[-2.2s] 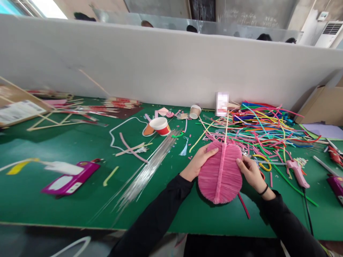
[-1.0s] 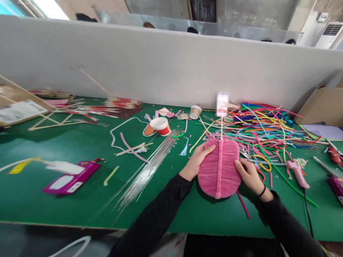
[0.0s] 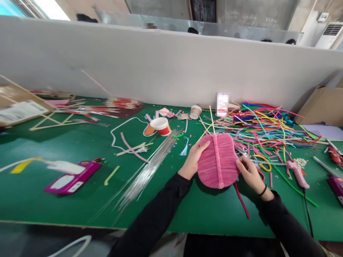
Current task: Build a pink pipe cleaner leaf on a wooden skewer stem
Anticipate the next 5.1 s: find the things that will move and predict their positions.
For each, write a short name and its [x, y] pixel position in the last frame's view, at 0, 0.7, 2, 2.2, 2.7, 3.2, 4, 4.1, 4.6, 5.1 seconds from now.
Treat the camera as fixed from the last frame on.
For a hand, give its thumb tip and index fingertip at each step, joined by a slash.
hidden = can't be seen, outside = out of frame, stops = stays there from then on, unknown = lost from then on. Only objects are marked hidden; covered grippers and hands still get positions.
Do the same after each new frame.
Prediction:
pink pipe cleaner leaf on a wooden skewer: [218, 161] [218, 161] [216, 156] [216, 155] [218, 156] [218, 159] [217, 172] [217, 175] [211, 178] [212, 179]
pink hot glue gun: [296, 172] [296, 172] [296, 172] [296, 172] [296, 172] [299, 167] [272, 139] [265, 141] [252, 152] [249, 152]
left hand: [213, 142]/[213, 138] [212, 142]/[211, 137] [207, 140]/[208, 138] [207, 140]/[208, 137] [209, 141]/[211, 138] [212, 144]/[214, 141] [218, 148]/[221, 146] [220, 150]/[222, 147] [217, 155]/[219, 151] [219, 156]/[221, 152]
right hand: [236, 160]/[239, 168] [237, 163]/[241, 169] [234, 164]/[236, 174] [233, 166]/[236, 174] [280, 165]/[286, 165] [294, 169]/[303, 172] [259, 143]/[257, 149] [255, 147]/[252, 152] [244, 160]/[250, 164] [245, 162]/[252, 166]

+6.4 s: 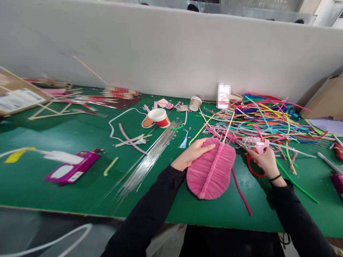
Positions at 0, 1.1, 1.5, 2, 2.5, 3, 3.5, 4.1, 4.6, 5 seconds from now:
pink hot glue gun: [257, 144] [261, 141] [256, 144] [254, 145] [253, 146] [252, 145] [252, 145] [253, 145] [253, 145] [251, 146]
right hand: [248, 149]/[255, 153] [252, 146]/[263, 151] [252, 150]/[260, 154] [253, 151]/[259, 155] stops

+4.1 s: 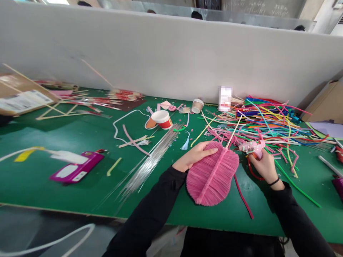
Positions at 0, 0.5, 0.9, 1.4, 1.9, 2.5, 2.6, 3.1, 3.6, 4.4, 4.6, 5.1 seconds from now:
pink pipe cleaner leaf on a wooden skewer: [213, 173] [213, 174] [213, 175] [213, 175] [213, 174] [220, 168] [221, 169] [228, 156] [221, 149] [212, 132] [207, 130] [201, 129]
pink hot glue gun: [254, 147] [254, 148] [252, 149] [252, 148] [253, 148] [259, 146] [257, 148] [264, 145] [259, 145] [257, 146] [256, 146] [240, 154]
left hand: [219, 149]/[220, 146] [221, 150]/[222, 147] [220, 151]/[222, 147] [220, 151]/[222, 147] [220, 150]/[221, 146] [217, 151]/[221, 138] [219, 153]/[223, 139] [219, 144]/[217, 146] [211, 137]/[206, 143] [194, 127]/[199, 128] [190, 127]/[197, 127] [189, 125]/[195, 126]
right hand: [250, 153]/[258, 158] [249, 154]/[258, 158] [250, 154]/[257, 158] [250, 154]/[258, 159] [251, 154]/[258, 158] [247, 154]/[254, 153] [244, 157]/[250, 155] [251, 150]/[254, 149] [249, 152]/[254, 154] [251, 152]/[259, 158] [252, 153]/[258, 159] [238, 160]/[244, 163]

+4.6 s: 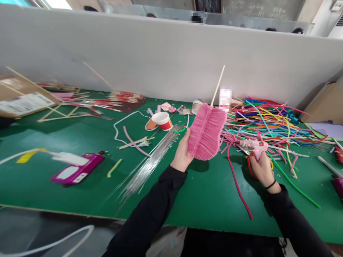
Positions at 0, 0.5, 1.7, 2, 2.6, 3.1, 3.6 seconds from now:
pink pipe cleaner leaf on a wooden skewer: [206, 131] [201, 130] [232, 154] [241, 137] [237, 141] [238, 140] [239, 139]
pink hot glue gun: [255, 147] [239, 155] [244, 167] [246, 171] stops
left hand: [190, 128]/[197, 129] [189, 126]/[195, 127] [214, 149]/[212, 140] [217, 146]/[223, 142] [226, 166]/[229, 171] [221, 162]/[222, 171] [220, 157]/[220, 165]
right hand: [251, 154]/[257, 159] [238, 161]/[243, 164] [246, 151]/[243, 155] [251, 148]/[250, 151] [251, 150]/[246, 153] [251, 151]/[245, 153] [253, 150]/[249, 155]

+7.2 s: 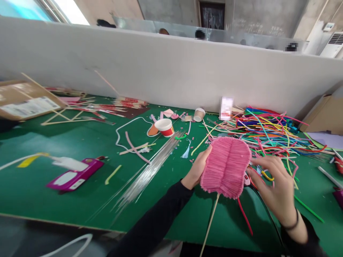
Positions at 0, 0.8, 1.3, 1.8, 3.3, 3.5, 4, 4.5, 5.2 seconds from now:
pink pipe cleaner leaf on a wooden skewer: [226, 166] [225, 166] [225, 166] [224, 167] [228, 159] [228, 161] [227, 159] [226, 155] [225, 154]
right hand: [252, 176]/[250, 169] [298, 245]/[298, 237] unknown

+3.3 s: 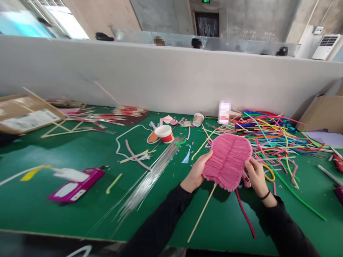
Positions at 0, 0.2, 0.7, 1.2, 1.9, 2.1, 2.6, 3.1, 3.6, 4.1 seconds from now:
pink pipe cleaner leaf on a wooden skewer: [227, 161] [227, 163] [226, 161] [225, 158] [224, 156] [224, 156] [223, 154] stops
left hand: [216, 151]/[219, 155] [216, 151]/[219, 156] [214, 150]/[218, 153] [213, 149]/[218, 150] [213, 149]/[217, 149] [211, 148]/[216, 148] [209, 148]/[215, 147] [210, 148]/[215, 148] stops
right hand: [245, 160]/[244, 168] [243, 163]/[245, 172] [239, 164]/[243, 175] [240, 163]/[241, 174] [238, 165]/[242, 175] [238, 164]/[242, 175] [235, 168]/[241, 176] [237, 166]/[241, 176] [239, 165]/[242, 175] [240, 163]/[242, 174]

